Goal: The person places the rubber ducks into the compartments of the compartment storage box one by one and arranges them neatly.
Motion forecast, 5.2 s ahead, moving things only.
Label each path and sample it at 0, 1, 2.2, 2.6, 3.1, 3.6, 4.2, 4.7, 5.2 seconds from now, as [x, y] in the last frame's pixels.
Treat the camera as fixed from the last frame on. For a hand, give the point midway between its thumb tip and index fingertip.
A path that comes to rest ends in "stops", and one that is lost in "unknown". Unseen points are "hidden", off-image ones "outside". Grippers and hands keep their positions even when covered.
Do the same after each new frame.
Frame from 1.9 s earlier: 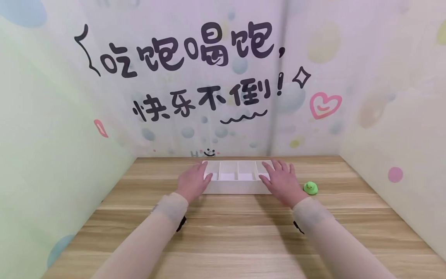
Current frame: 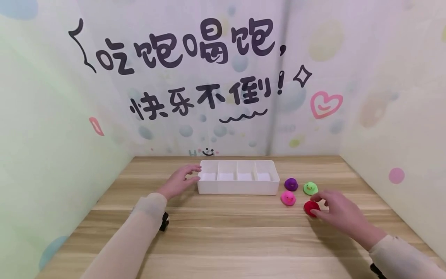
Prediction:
red rubber duck: [311, 208] [310, 201] [264, 182] [250, 180] [236, 174] [223, 168] [213, 167] [212, 170] [210, 175]
right hand: [309, 207] [307, 202] [262, 182] [248, 179] [233, 173] [221, 168] [210, 168] [208, 170] [206, 175]

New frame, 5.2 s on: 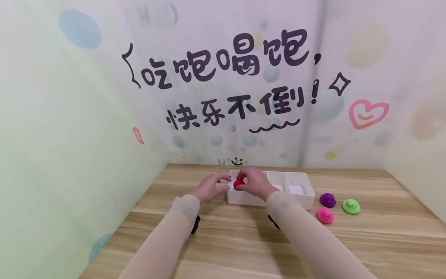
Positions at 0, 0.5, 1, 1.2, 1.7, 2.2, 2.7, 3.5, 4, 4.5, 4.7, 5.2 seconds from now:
right hand: [235, 183] [236, 186] [236, 186] [235, 186] [235, 184] [246, 182] [265, 182] [299, 186] [313, 188] [322, 198] [323, 204] [325, 210]

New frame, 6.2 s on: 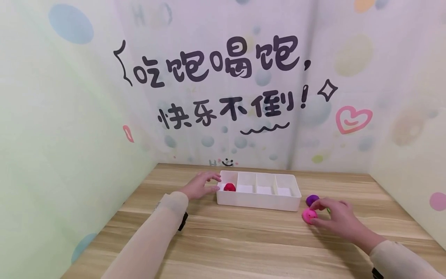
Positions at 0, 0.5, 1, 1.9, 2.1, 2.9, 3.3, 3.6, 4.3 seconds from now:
pink rubber duck: [309, 215] [309, 216] [309, 215] [310, 196] [307, 193] [294, 186] [284, 184] [275, 184] [263, 181]
right hand: [307, 215] [307, 216] [309, 215] [309, 194] [306, 192] [292, 185] [283, 183] [273, 183] [261, 180]

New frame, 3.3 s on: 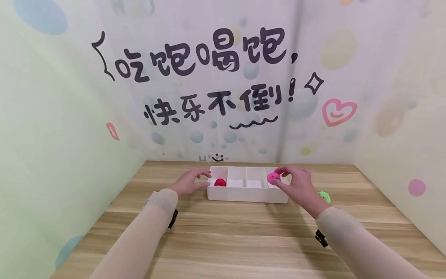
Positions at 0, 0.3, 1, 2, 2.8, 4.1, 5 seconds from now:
pink rubber duck: [273, 178] [264, 179] [253, 176] [240, 178] [237, 181] stops
right hand: [272, 177] [263, 177] [251, 175] [235, 177] [233, 180] [234, 179] [274, 172]

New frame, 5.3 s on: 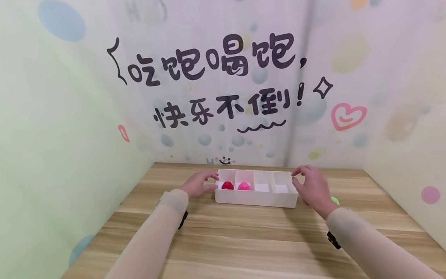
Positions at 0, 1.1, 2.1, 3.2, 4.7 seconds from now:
green rubber duck: [334, 201] hidden [332, 203] [332, 203] [318, 187]
right hand: [292, 177] [313, 189] [329, 201] [328, 202] [316, 187]

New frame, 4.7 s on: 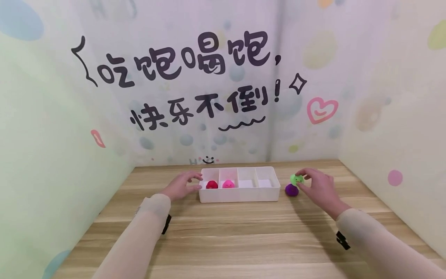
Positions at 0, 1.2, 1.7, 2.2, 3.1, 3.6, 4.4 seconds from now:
green rubber duck: [297, 180] [253, 176] [248, 176] [249, 180] [247, 183] stops
right hand: [295, 180] [253, 176] [248, 176] [246, 179] [246, 183] [246, 184] [255, 171]

